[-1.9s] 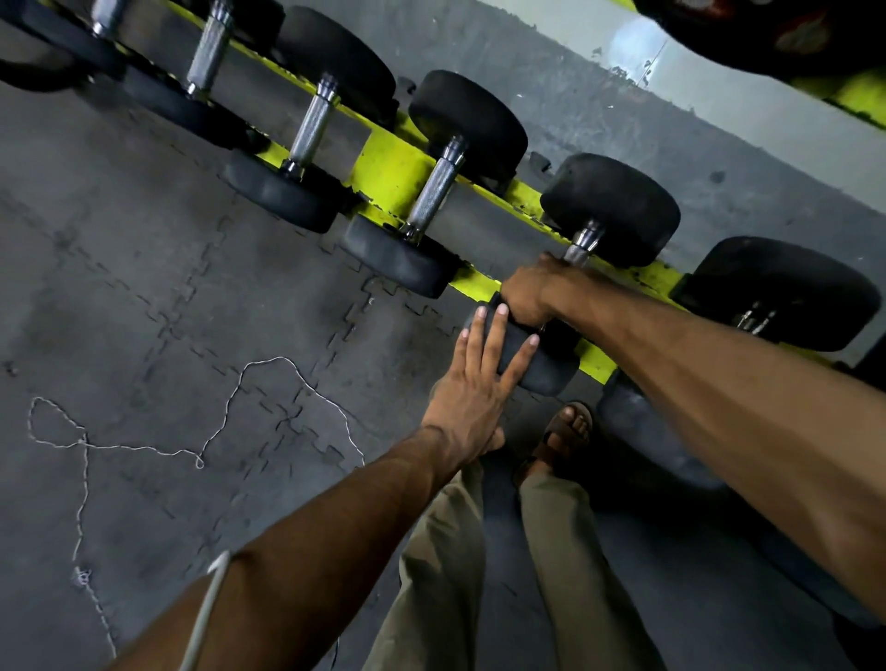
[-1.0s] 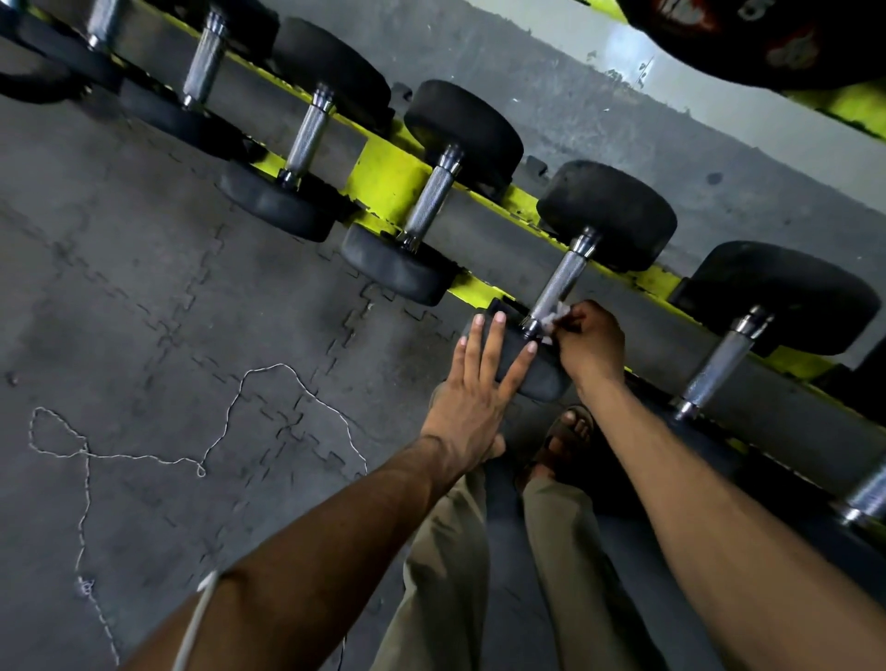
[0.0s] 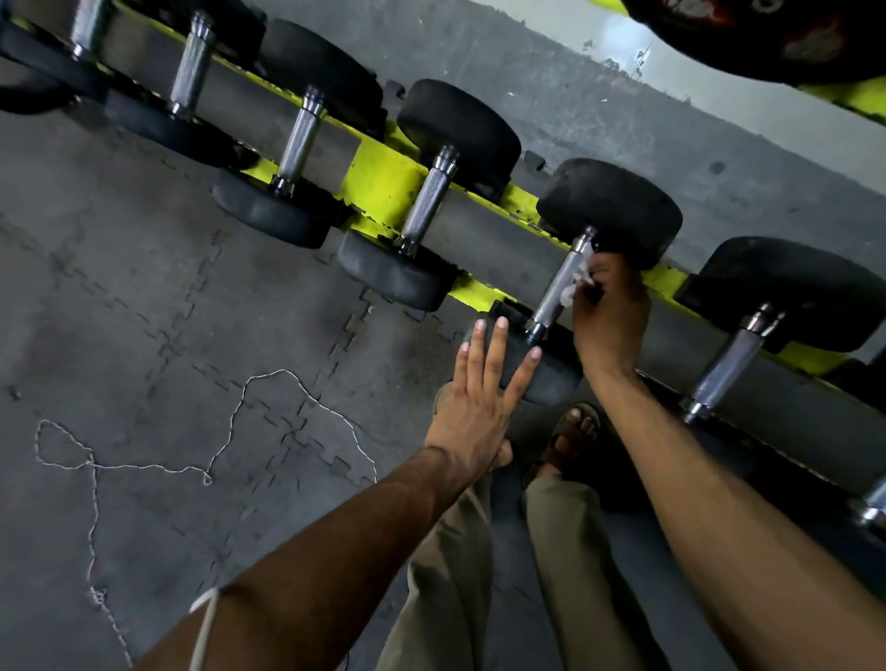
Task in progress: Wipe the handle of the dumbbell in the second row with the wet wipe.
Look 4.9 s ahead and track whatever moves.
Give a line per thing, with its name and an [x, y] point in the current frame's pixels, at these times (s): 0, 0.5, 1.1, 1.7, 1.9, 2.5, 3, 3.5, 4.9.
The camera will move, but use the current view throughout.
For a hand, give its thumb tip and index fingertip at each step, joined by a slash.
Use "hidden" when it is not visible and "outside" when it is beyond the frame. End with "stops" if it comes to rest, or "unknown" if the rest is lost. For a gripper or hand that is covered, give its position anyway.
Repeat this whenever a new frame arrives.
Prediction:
small white wet wipe: [576, 285] [531, 301] [537, 293] [542, 284] [544, 291] [548, 312] [561, 238] [580, 268] hidden
left hand: [506, 444]/[525, 340] [506, 444]/[524, 340] [505, 443]/[524, 340] [505, 442]/[523, 340] [505, 442]/[525, 341] [520, 440]/[540, 332] [516, 436]/[538, 332] [522, 429]/[538, 331] [505, 444]/[526, 365]
right hand: [584, 288]/[584, 274] [564, 321]/[532, 299] [527, 322]/[538, 330] [554, 293]/[560, 292] [527, 326]/[532, 327] [559, 309]/[566, 305] [590, 255]/[565, 239] [581, 279]/[583, 278] [525, 320]/[523, 321]

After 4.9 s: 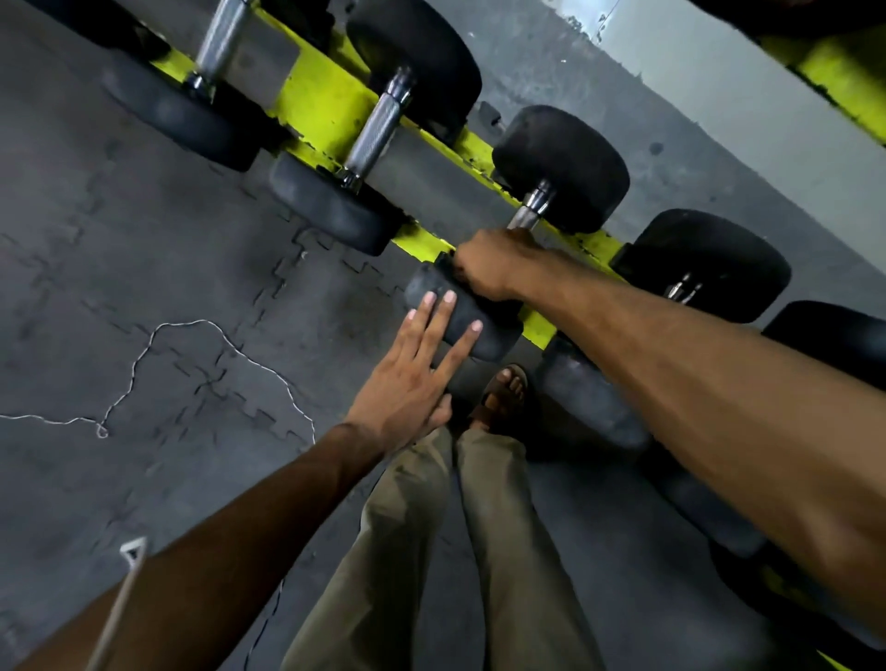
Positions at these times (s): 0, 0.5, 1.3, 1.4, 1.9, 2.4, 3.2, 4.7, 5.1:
small white wet wipe: hidden [479, 281] [502, 277] [498, 235] [515, 188] [522, 214] [484, 242] [515, 259] [516, 188]
left hand: [443, 395]/[470, 317] [443, 394]/[468, 315] [457, 389]/[477, 307] stops
right hand: [472, 272]/[469, 273] [487, 286]/[488, 280] [498, 287]/[495, 280] [511, 256]/[505, 242] [537, 215]/[522, 195] [522, 227]/[523, 222] [500, 231]/[499, 225] [506, 264]/[510, 269] [537, 215]/[517, 201]

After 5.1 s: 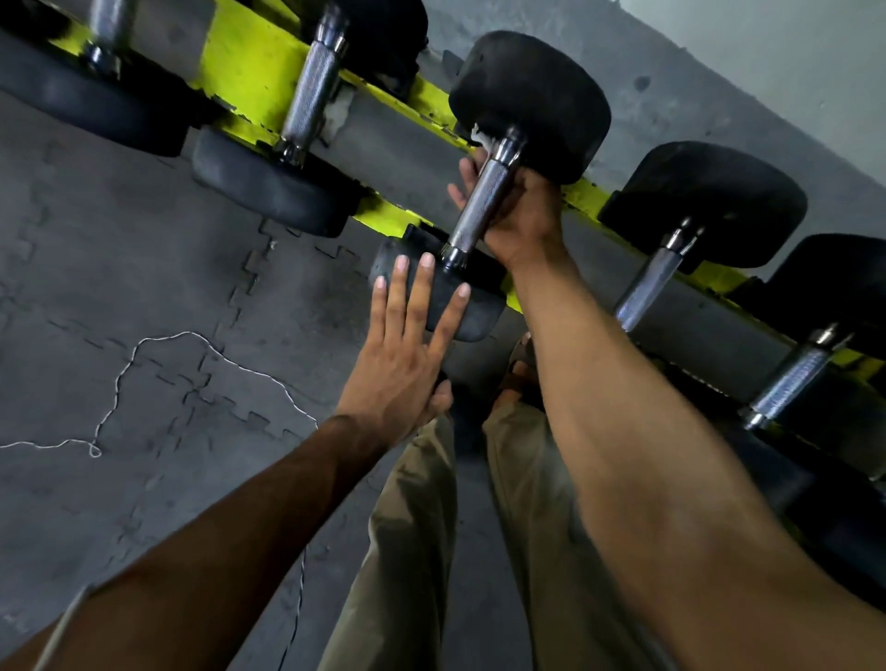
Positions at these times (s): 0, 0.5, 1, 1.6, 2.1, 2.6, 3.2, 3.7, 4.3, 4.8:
small white wet wipe: [483, 141] [505, 198] [483, 149] [486, 162] [474, 189] [463, 216] [502, 203] [511, 191] [474, 222] [440, 250]
left hand: [446, 378]/[455, 279] [447, 375]/[455, 278] [448, 379]/[454, 282] [445, 374]/[456, 279] [449, 374]/[455, 277] [440, 330]/[437, 274] [446, 322]/[431, 263] [446, 323]/[432, 265] [448, 321]/[406, 250] [448, 323]/[434, 260]
right hand: [510, 171]/[486, 156] [496, 201]/[494, 204] [506, 177]/[485, 161] [491, 190]/[489, 166] [469, 194]/[469, 192] [472, 199]/[476, 199] [509, 207]/[502, 204] [515, 184]/[512, 176] [452, 220]/[451, 211] [450, 248]/[452, 248]

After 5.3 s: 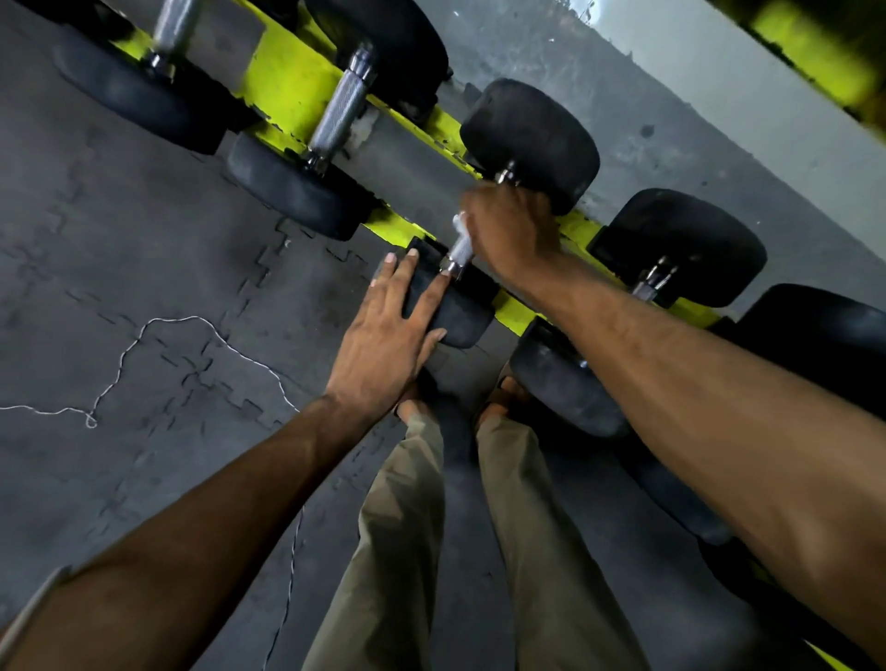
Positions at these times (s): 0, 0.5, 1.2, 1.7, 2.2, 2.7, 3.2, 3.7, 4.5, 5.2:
small white wet wipe: [462, 234] [476, 267] [490, 243] [504, 232] [497, 213] [479, 228] [461, 243] [441, 258] [488, 182] [452, 236]
left hand: [440, 325]/[434, 269] [442, 325]/[435, 270] [439, 328]/[433, 274] [441, 326]/[436, 270] [440, 331]/[436, 275] [442, 331]/[433, 270] [430, 348]/[417, 270] [429, 347]/[412, 267] [452, 356]/[418, 272] [438, 355]/[416, 272]
right hand: [467, 216]/[477, 218] [477, 278]/[470, 274] [484, 261]/[487, 247] [491, 243]/[495, 228] [505, 213]/[510, 216] [452, 245]/[452, 242] [460, 239]/[466, 236] [447, 253]/[450, 250] [500, 233]/[491, 196] [458, 229]/[464, 234]

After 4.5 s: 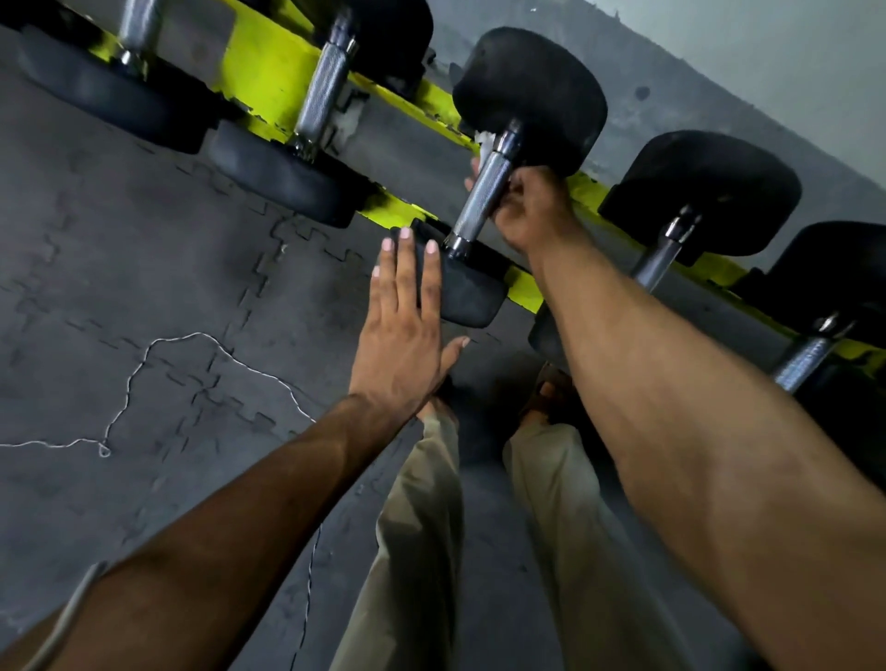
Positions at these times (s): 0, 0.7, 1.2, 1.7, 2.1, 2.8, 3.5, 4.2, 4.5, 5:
small white wet wipe: [486, 147] [453, 209] [591, 276] [619, 314] [627, 316] [639, 233] [651, 261] [596, 306] [603, 303] [616, 311]
left hand: [466, 335]/[421, 247] [451, 336]/[420, 247] [544, 385]/[549, 301] [607, 438]/[620, 329] [613, 449]/[619, 335] [613, 444]/[612, 330] [611, 447]/[613, 331] [608, 450]/[617, 334] stops
right hand: [503, 200]/[491, 162] [459, 199]/[465, 205] [603, 273]/[596, 269] [628, 301]/[622, 299] [631, 322]/[635, 311] [660, 251]/[639, 230] [661, 286]/[654, 257] [611, 302]/[606, 295] [624, 298]/[622, 293] [630, 306]/[630, 306]

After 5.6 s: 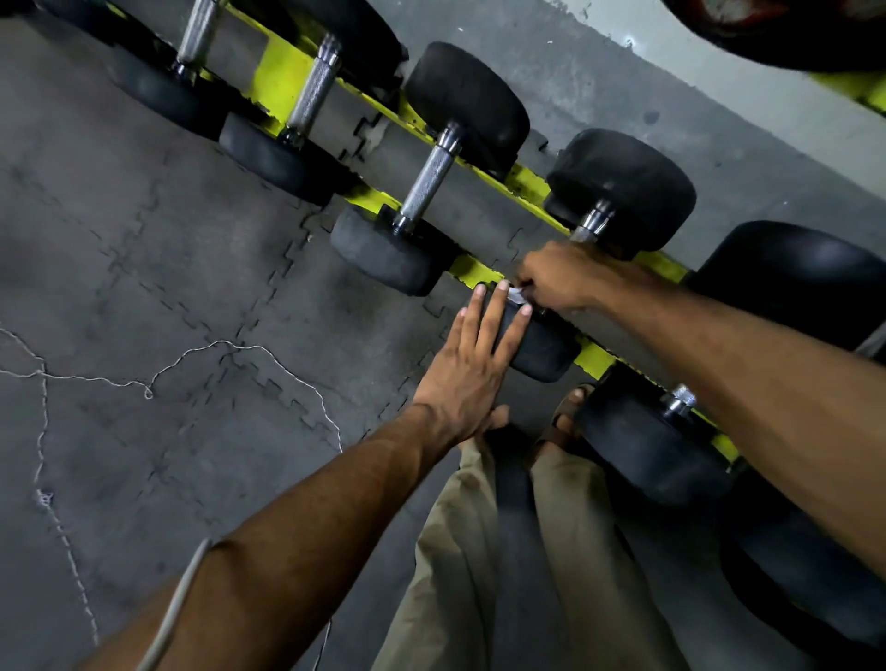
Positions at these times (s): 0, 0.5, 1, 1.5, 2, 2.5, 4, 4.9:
small white wet wipe: [516, 295] [523, 287] [530, 280] [537, 272] [538, 299] [573, 218] [540, 279] [574, 221]
right hand: [529, 290]/[534, 289] [518, 291]/[537, 295] [520, 292]/[529, 296] [544, 264]/[547, 268] [547, 309]/[549, 304] [584, 253]/[573, 225] [547, 273]/[551, 275] [591, 248]/[575, 222]

